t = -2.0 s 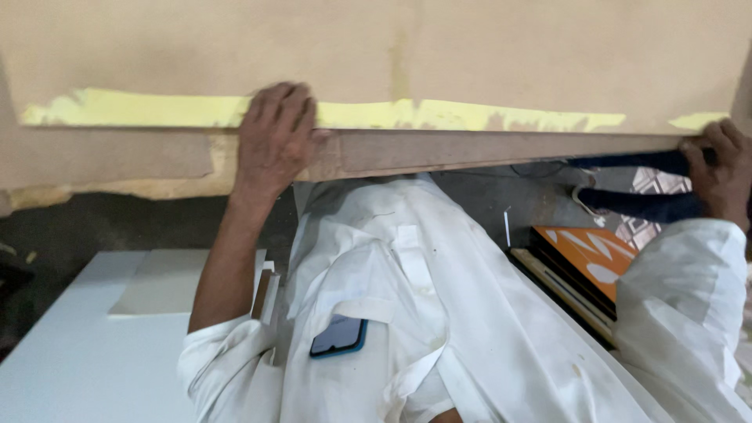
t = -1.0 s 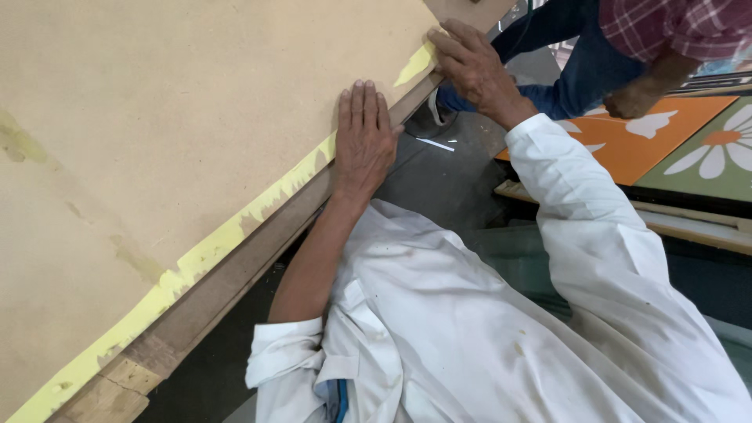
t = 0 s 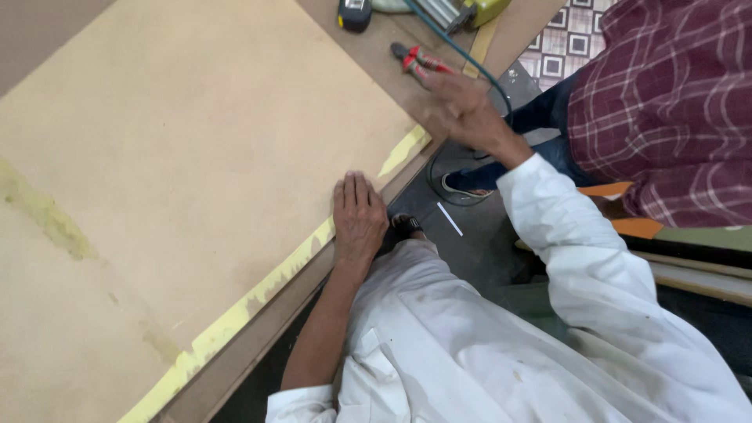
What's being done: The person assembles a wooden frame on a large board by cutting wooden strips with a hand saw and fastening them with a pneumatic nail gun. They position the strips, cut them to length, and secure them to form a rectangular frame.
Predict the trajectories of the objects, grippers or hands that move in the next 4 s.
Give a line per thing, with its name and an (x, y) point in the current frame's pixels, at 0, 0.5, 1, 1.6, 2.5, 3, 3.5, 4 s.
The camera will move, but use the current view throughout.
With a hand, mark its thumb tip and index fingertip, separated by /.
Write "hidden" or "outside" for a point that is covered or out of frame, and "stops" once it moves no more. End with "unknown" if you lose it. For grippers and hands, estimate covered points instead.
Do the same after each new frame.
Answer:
yellow-green pneumatic nail gun: (464, 12) (453, 16) (447, 13) (461, 64) (435, 99) (403, 99) (80, 414) outside
teal air hose: (476, 65) (476, 65) (439, 4) (422, 84) (369, 148) (376, 203) outside outside
left hand: (385, 200)/(375, 185) (417, 178)/(399, 165) (412, 142)/(396, 132) (411, 151)/(400, 138) (410, 148)/(396, 141) (411, 179)/(369, 152) (188, 365)/(158, 375) (175, 377)/(149, 381)
right hand: (450, 100)/(448, 81) (450, 13)/outside (431, 22)/outside (458, 85)/(448, 55) (433, 112)/(425, 91) (408, 107)/(396, 92) (92, 417)/(72, 412) outside

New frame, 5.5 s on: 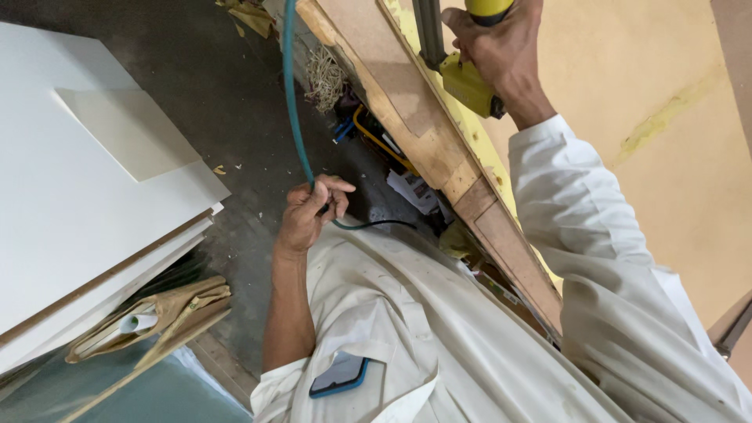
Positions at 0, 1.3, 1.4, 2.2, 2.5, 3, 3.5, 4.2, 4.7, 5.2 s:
yellow-green pneumatic nail gun: (464, 53) (566, 223) (584, 233) (622, 326) (634, 353) (641, 382) (660, 410) outside (719, 386) (720, 355)
teal air hose: (300, 147) (408, 260) (418, 263) (460, 336) (481, 360) (488, 379) (521, 402) (627, 418) outside outside
left hand: (320, 184)/(347, 189) (419, 312)/(434, 310) (423, 318)/(438, 315) (460, 382)/(470, 377) (474, 408)/(483, 402) outside/(489, 422) outside outside/(602, 391) (731, 357)/(703, 357) (715, 327)/(695, 319)
right hand: (453, 13)/(468, 26) (568, 201)/(573, 196) (573, 211)/(579, 206) (619, 308)/(624, 311) (630, 335)/(635, 338) (648, 373)/(654, 369) (663, 400)/(672, 397) outside outside (627, 399)/(684, 386)

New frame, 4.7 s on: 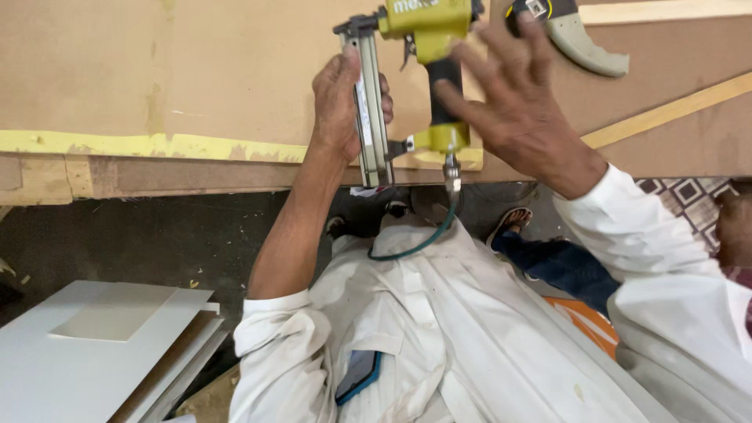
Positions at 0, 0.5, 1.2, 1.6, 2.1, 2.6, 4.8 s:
large tan board with wooden edge strips: (188, 71) (188, 71) (188, 71) (188, 71) (188, 71) (188, 71) outside
yellow-green pneumatic nail gun: (417, 71) (325, 57) (273, 64) (287, 96) (404, 148) (595, 109) (627, 92)
teal air hose: (429, 241) (358, 233) (329, 237) (341, 250) (410, 277) (534, 222) (532, 233)
left hand: (349, 45)/(365, 70) (281, 50)/(302, 56) (255, 68)/(270, 55) (255, 95)/(287, 108) (348, 119)/(377, 130) (273, 177)/(264, 138) unknown
right hand: (459, 119)/(447, 96) (368, 180)/(366, 117) (322, 211)/(327, 132) (299, 210)/(332, 150) (438, 179)/(454, 158) (623, 99)/(625, 105) (269, 171)/(286, 142)

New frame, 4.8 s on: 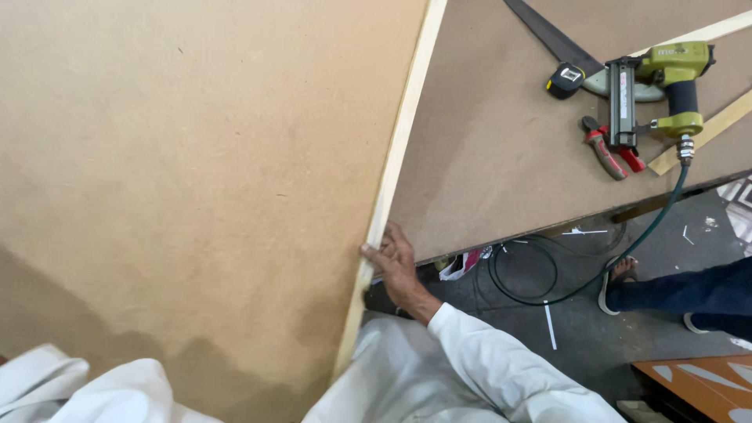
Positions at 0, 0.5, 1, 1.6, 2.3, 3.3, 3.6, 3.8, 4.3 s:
large tan board with wooden edge strips: (188, 176) (268, 171) (283, 158) (351, 169) (336, 308) (336, 308) (336, 308) (336, 308) (307, 272)
yellow-green pneumatic nail gun: (664, 88) (664, 88) (664, 88) (646, 96) (569, 76) (569, 76) hidden hidden hidden
yellowish wooden strip: (723, 121) (723, 121) (723, 121) (723, 121) outside (609, 136) (505, 209) (460, 245) (377, 262)
right hand: (365, 245)/(372, 221) (418, 195)/(424, 175) (417, 220)/(437, 192) (659, 115)/(695, 115) (672, 75)/(722, 72) (661, 157)/(671, 112) (627, 204)/(610, 174) (547, 237)/(537, 211) (438, 257)/(438, 240)

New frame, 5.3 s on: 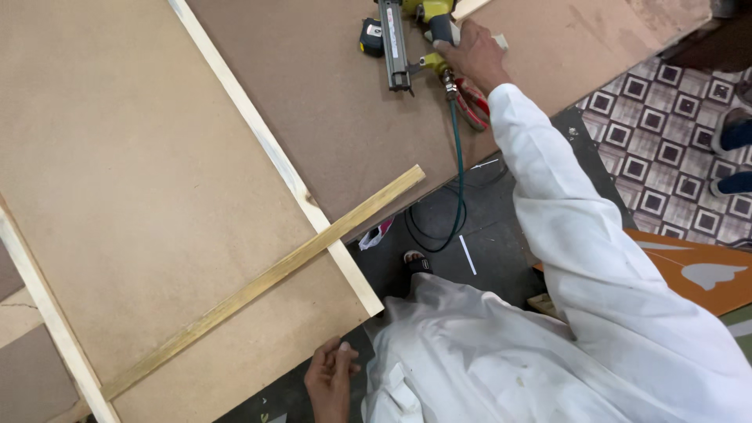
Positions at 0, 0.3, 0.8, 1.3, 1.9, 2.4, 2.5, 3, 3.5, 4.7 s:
yellow-green pneumatic nail gun: (421, 29) (417, 27) (351, 49) hidden hidden hidden hidden hidden hidden hidden
teal air hose: (459, 176) (446, 170) (451, 207) stops
yellowish wooden strip: (270, 280) (270, 280) (270, 280) (281, 265) (307, 248) (287, 259) (285, 260) (283, 265) (282, 267) (280, 273)
hand saw with pale handle: (498, 41) (498, 41) outside (483, 136) (363, 304) (354, 324) (351, 327) (344, 330) (346, 330) (374, 348)
left hand: (345, 349)/(340, 344) (362, 325)/(355, 317) (362, 325)/(355, 316) (323, 264)/(303, 242) (322, 246)/(323, 237) (330, 245)/(322, 240) (325, 246)/(323, 241) (308, 257)/(329, 237) (314, 255)/(328, 240) (323, 259)/(325, 246)
right hand: (437, 41)/(464, 27) (423, 39)/(443, 38) (436, 42)/(440, 8) (514, 78)/(528, 46) (431, 348)/(443, 338) (417, 356)/(429, 343) (410, 354)/(422, 339) (399, 354)/(408, 340) (399, 358)/(408, 344) (427, 393)/(438, 381)

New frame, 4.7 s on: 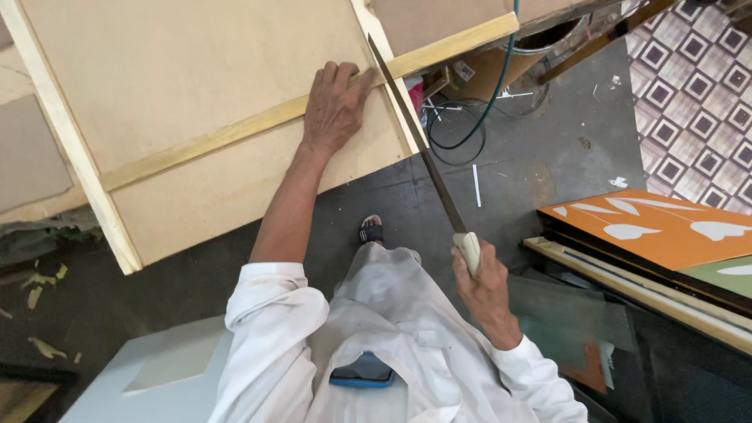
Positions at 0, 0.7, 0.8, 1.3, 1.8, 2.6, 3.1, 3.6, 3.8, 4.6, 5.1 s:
large tan board with wooden edge strips: (194, 71) (194, 71) (194, 71) (194, 71) (194, 71) (181, 14) (200, 62) stops
yellowish wooden strip: (311, 103) (344, 80) (345, 79) (345, 81) (345, 80) (345, 56) (340, 98) stops
hand saw with pale handle: (425, 159) (433, 86) (432, 84) (435, 99) (457, 98) (426, 39) (438, 78) (425, 77) (420, 77) (424, 104) (398, 27)
left hand: (364, 91)/(371, 73) (404, 69)/(391, 55) (409, 67)/(393, 52) (409, 69)/(396, 53) (412, 101)/(384, 48) (327, 132)/(296, 99) (371, 99)/(365, 75) (395, 92)/(380, 60) (406, 82)/(387, 67) (404, 81)/(383, 79) (403, 83)/(382, 79)
right hand: (452, 244)/(467, 232) (446, 171)/(460, 162) (444, 167)/(458, 159) (448, 179)/(465, 172) (449, 191)/(480, 176) (434, 145)/(450, 134) (453, 173)/(470, 160) (445, 169)/(460, 155) (442, 170)/(457, 156) (441, 182)/(452, 171) (422, 141)/(437, 134)

